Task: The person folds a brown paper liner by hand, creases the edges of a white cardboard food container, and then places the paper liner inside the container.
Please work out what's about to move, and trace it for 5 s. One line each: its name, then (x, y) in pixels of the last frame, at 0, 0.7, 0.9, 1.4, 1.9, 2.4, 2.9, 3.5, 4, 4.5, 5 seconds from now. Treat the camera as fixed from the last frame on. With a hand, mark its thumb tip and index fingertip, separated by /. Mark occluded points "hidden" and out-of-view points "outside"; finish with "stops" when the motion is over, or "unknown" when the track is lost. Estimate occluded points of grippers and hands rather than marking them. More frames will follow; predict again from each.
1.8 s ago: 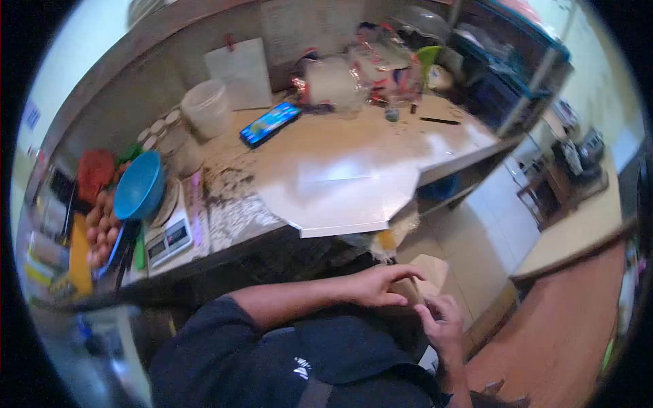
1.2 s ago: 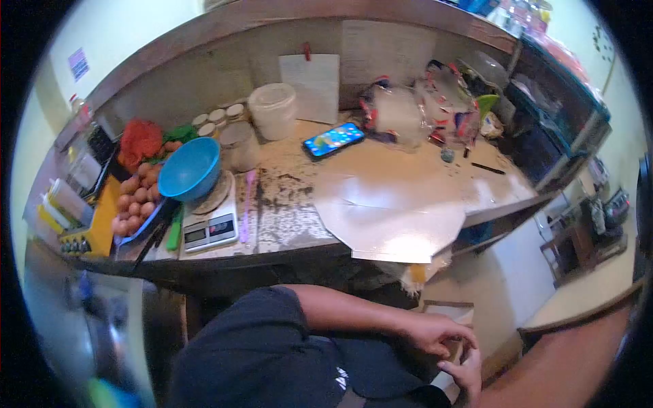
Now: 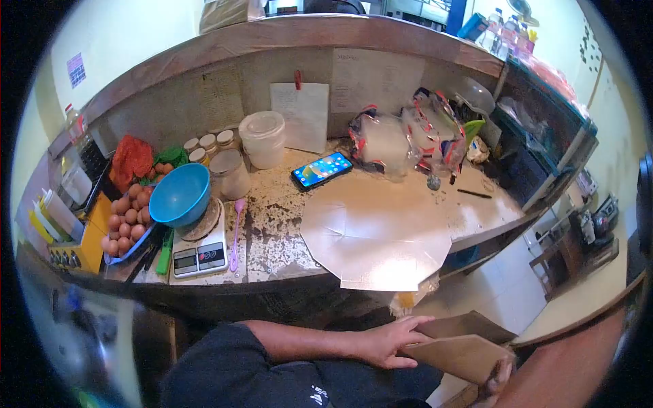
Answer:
brown paper liner: (461, 347) (389, 337) (387, 330) (380, 323) (391, 332) (373, 329) (385, 335) (411, 339) (421, 347) (400, 343) (388, 329)
left hand: (413, 361)/(435, 337) (348, 343)/(357, 344) (343, 342)/(354, 344) (352, 349)/(367, 344) (368, 354)/(388, 350) (363, 339)/(359, 326) (370, 347)/(378, 329) (399, 338)/(399, 334) (413, 354)/(409, 347) (422, 334)/(421, 325) (408, 312)/(404, 315)
right hand: (503, 357)/(499, 346) (424, 330)/(415, 329) (417, 316)/(411, 318) (418, 301)/(420, 297) (398, 360)/(396, 343) (379, 339)/(392, 341) (393, 346)/(404, 339) (428, 347)/(436, 350) (424, 346)/(432, 319) (437, 318)/(424, 293) (416, 318)/(419, 306)

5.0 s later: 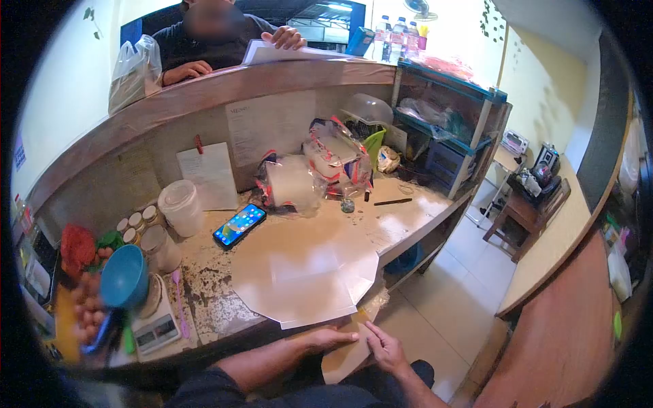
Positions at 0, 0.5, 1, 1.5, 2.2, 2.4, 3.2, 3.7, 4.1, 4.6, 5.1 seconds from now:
brown paper liner: (347, 353) (350, 353) (362, 346) (358, 350) (361, 347) (366, 348) (371, 351) (369, 349) (370, 347) (386, 340) (413, 344)
left hand: (358, 332)/(358, 335) (362, 339)/(362, 329) (358, 331)/(356, 320) (353, 319)/(361, 324) (366, 341)/(370, 336) (370, 338)/(372, 335) (369, 352)/(359, 349) (367, 349)/(372, 346) (369, 350)/(373, 348) (379, 342)/(384, 342) (409, 354)/(414, 349)
right hand: (368, 335)/(369, 323) (372, 340)/(372, 328) (377, 339)/(378, 329) (376, 344)/(373, 335) (377, 340)/(384, 324) (377, 345)/(387, 329) (370, 355)/(381, 337) (367, 367)/(380, 333) (368, 360)/(395, 328) (373, 359)/(402, 331) (412, 351)/(415, 347)

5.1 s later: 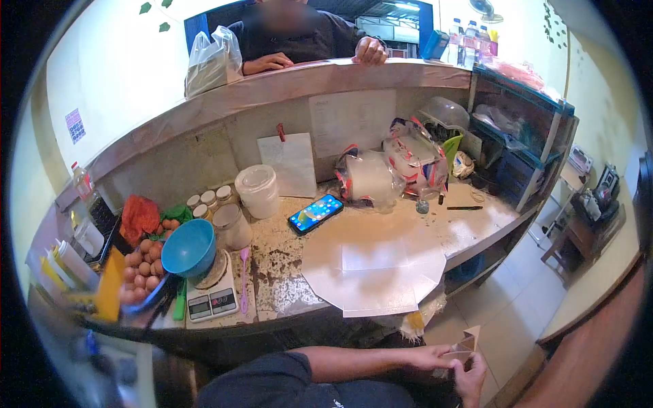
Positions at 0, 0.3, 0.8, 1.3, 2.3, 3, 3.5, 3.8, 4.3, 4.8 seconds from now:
brown paper liner: (459, 352) (457, 359) (457, 357) (440, 350) (459, 375) (468, 348) (452, 366) (429, 368) (392, 364) (391, 364)
left hand: (454, 361)/(459, 357) (435, 369)/(436, 365) (441, 352)/(446, 346) (430, 359)/(429, 348) (440, 391)/(453, 379) (419, 327)/(427, 319) (438, 355)/(436, 347) (419, 354)/(423, 347) (384, 343)/(373, 338) (382, 343)/(376, 348)
right hand: (457, 360)/(460, 356) (468, 359)/(476, 353) (459, 366)/(468, 359) (441, 366)/(446, 360) (439, 399)/(461, 366) (490, 377)/(505, 348) (465, 382)/(475, 362) (444, 372)/(443, 366) (408, 365)/(408, 364) (408, 362)/(416, 351)

